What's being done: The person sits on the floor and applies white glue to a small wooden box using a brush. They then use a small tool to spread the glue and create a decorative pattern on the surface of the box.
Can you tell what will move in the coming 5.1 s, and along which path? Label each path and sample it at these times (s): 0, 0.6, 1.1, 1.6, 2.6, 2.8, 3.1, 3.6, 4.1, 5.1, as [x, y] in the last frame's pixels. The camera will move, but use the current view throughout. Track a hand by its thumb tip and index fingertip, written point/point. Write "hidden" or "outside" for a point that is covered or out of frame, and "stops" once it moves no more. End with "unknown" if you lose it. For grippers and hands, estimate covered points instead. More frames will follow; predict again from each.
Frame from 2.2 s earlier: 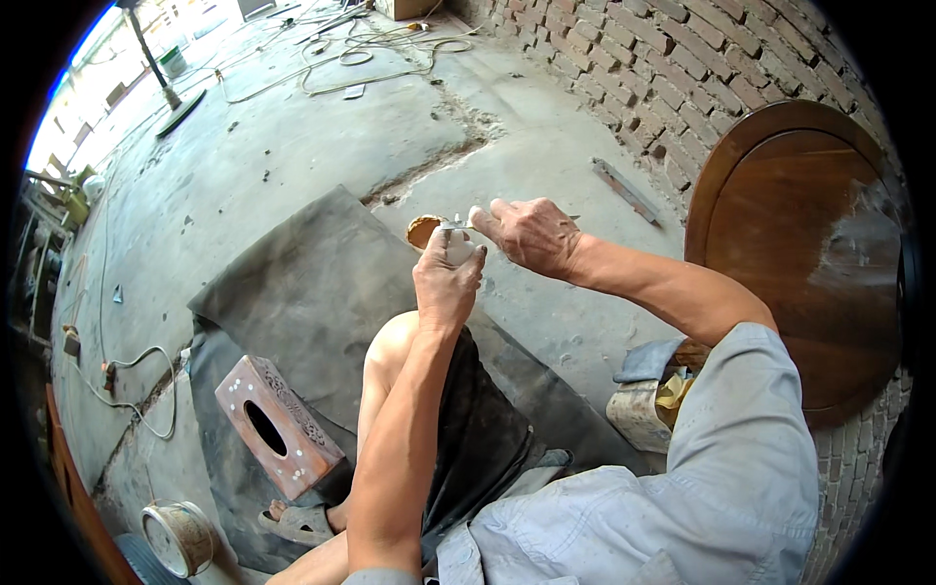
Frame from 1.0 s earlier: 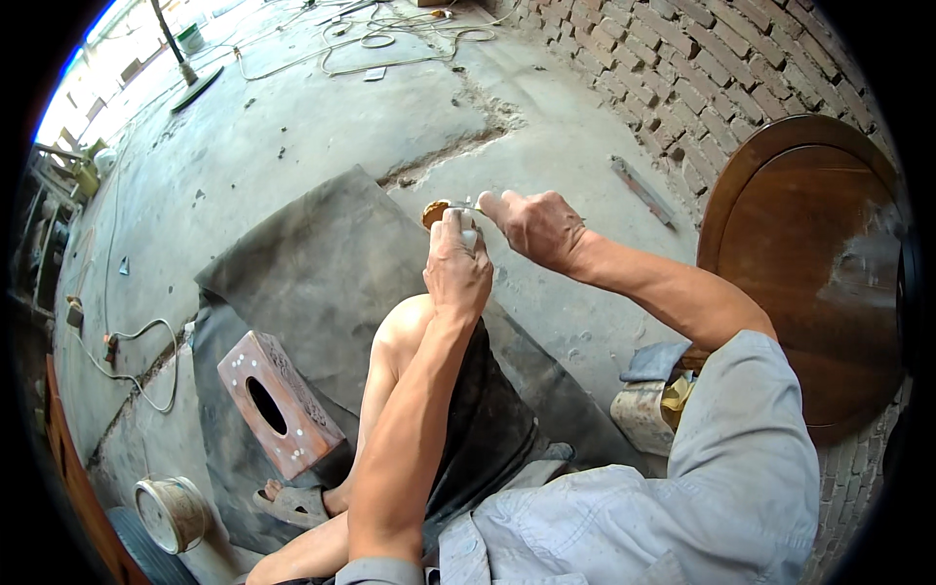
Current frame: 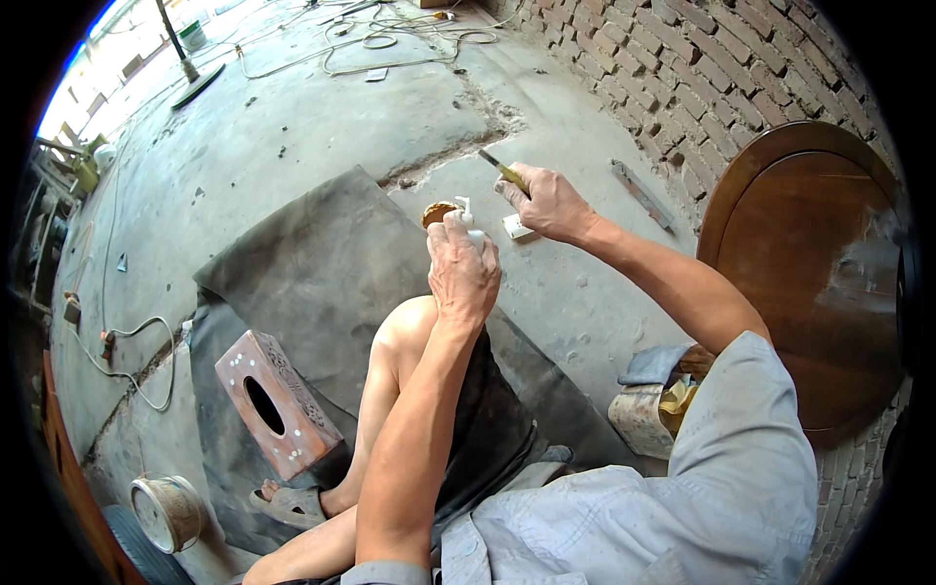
white plastic glue bottle: [472, 234] [477, 238] [459, 230] [484, 255] [487, 259] [487, 257] [489, 262] [484, 239] [170, 407] [155, 470]
yellow-handled metal knife: [510, 175] [550, 163] [558, 263] [580, 252] [568, 250] [569, 249] [568, 251] [571, 250] [355, 216] [266, 348]
left hand: [484, 241]/[462, 222] [488, 246]/[472, 219] [481, 229]/[464, 217] [499, 264]/[484, 243] [503, 270]/[483, 261] [504, 270]/[485, 263] [506, 276]/[487, 271] [505, 247]/[488, 244] [168, 399]/[168, 387] [147, 469]/[148, 455]
right hand: [502, 188]/[507, 189] [535, 167]/[545, 175] [548, 255]/[540, 266] [574, 247]/[565, 255] [569, 245]/[560, 250] [569, 245]/[561, 249] [565, 246]/[558, 252] [566, 247]/[561, 252] [362, 207]/[359, 214] [256, 348]/[259, 348]

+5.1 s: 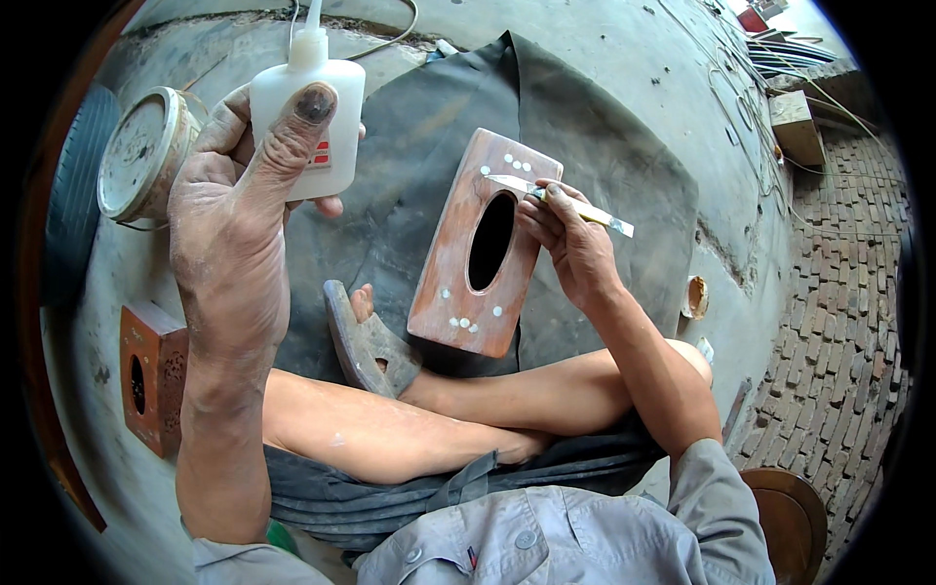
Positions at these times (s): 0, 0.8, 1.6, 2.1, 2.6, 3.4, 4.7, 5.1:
white plastic glue bottle: [307, 126] [340, 149] [348, 155] [357, 159] [375, 166] [402, 199] [260, 173] [251, 208]
yellow-handled metal knife: [559, 200] [558, 200] [556, 202] [557, 202] [552, 197] [564, 192] [406, 121] [331, 147]
left hand: [316, 107]/[310, 85] [360, 135]/[340, 107] [369, 133]/[351, 116] [385, 137]/[359, 121] [398, 155]/[367, 123] [439, 185]/[417, 177] [269, 155]/[274, 162] [255, 189]/[261, 195]
right hand: [557, 190]/[542, 185] [551, 188]/[540, 182] [547, 189]/[535, 186] [547, 190]/[534, 187] [543, 186]/[530, 182] [557, 174]/[536, 180] [388, 113]/[371, 133] [318, 141]/[311, 157]

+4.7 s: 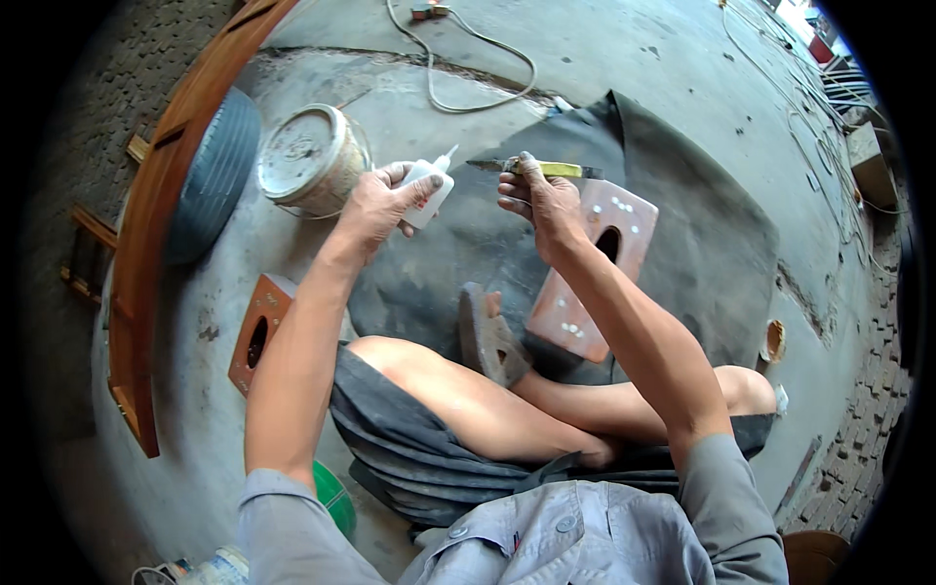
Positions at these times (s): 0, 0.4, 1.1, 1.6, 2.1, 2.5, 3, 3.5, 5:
white plastic glue bottle: [424, 192] [400, 222] [404, 218] [404, 219] [394, 218] stops
yellow-handled metal knife: [535, 168] [471, 183] [468, 186] [467, 188] [564, 170] [656, 243] stops
left hand: [435, 179]/[433, 186] [407, 207]/[408, 213] [410, 202]/[413, 211] [406, 202]/[409, 213] [392, 204]/[389, 216] stops
right hand: [522, 161]/[508, 175] [461, 177]/[453, 189] [454, 179]/[446, 190] [453, 181]/[444, 192] [561, 162]/[546, 170] [653, 233]/[642, 231] [645, 232]/[638, 230] stops

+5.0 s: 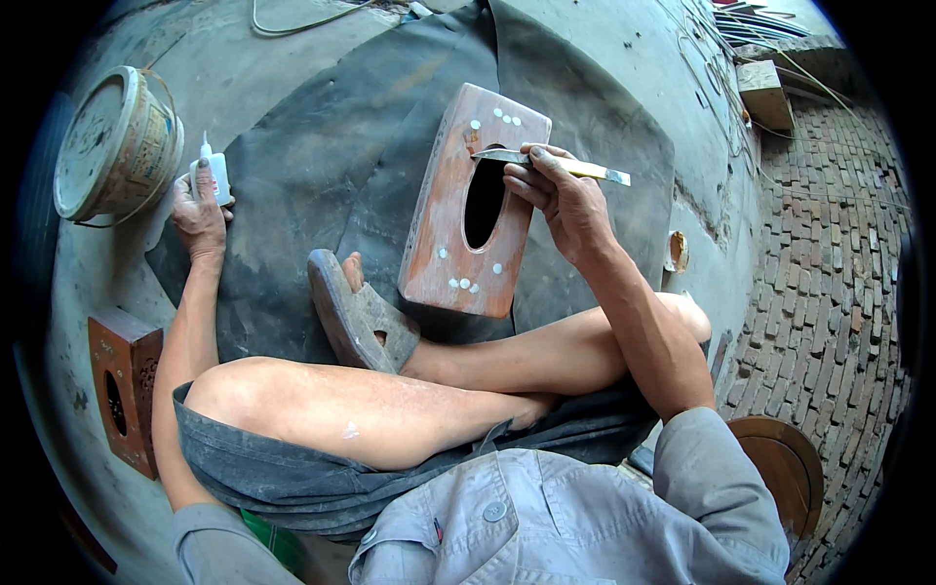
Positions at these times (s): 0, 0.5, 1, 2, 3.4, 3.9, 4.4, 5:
yellow-handled metal knife: [553, 164] [549, 152] [547, 150] [550, 151] [621, 272] [535, 125] [609, 154] [600, 257]
sanded wooden tissue box with white dots: [477, 202] [477, 202] [477, 202] [477, 202] [477, 202] [475, 198] [523, 138] [493, 181]
right hand: [540, 151]/[528, 149] [536, 142]/[523, 139] [535, 140]/[523, 138] [538, 142]/[527, 139] [598, 221]/[578, 202] [510, 156]/[527, 113] [573, 155]/[611, 151] [575, 236]/[605, 241]

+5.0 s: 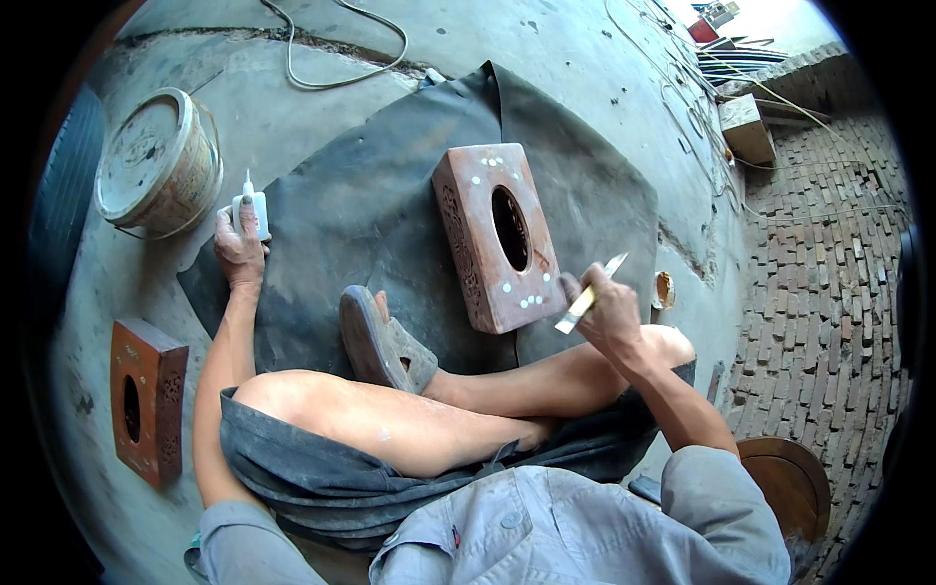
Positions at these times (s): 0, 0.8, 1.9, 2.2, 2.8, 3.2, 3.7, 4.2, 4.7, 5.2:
white plastic glue bottle: [252, 215] [257, 216] [254, 218] [245, 217] [233, 213] stops
yellow-handled metal knife: [589, 294] [335, 157] [320, 161] [317, 163] [543, 137] [563, 181] stops
left hand: [247, 196]/[245, 212] [254, 205]/[249, 210] [251, 208]/[248, 207] [246, 206]/[240, 205] [233, 206]/[222, 210] stops
right hand: [567, 277]/[593, 280] [325, 144]/[313, 158] [303, 156]/[295, 169] [303, 156]/[295, 169] [538, 126]/[522, 128] [551, 171]/[545, 167] [548, 169]/[539, 165] stops

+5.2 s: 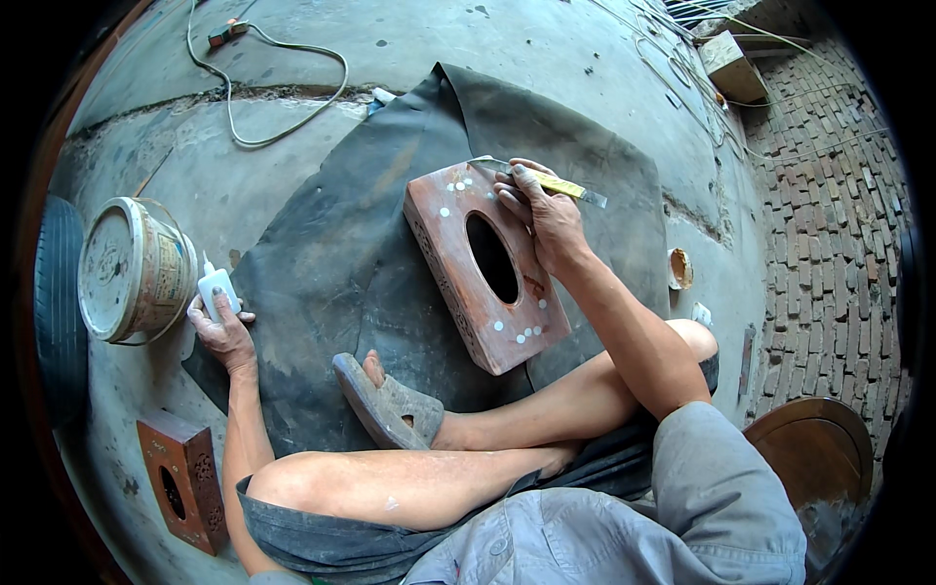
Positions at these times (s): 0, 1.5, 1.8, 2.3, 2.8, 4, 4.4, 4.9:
yellow-handled metal knife: [540, 178] [556, 188] [560, 188] [509, 162] [283, 209] [278, 219] [329, 182] [573, 212]
right hand: [522, 169]/[515, 164] [538, 179]/[535, 173] [540, 178]/[536, 172] [476, 155]/[470, 141] [263, 206]/[257, 223] [262, 220]/[258, 232] [315, 169]/[298, 181] [563, 197]/[557, 191]

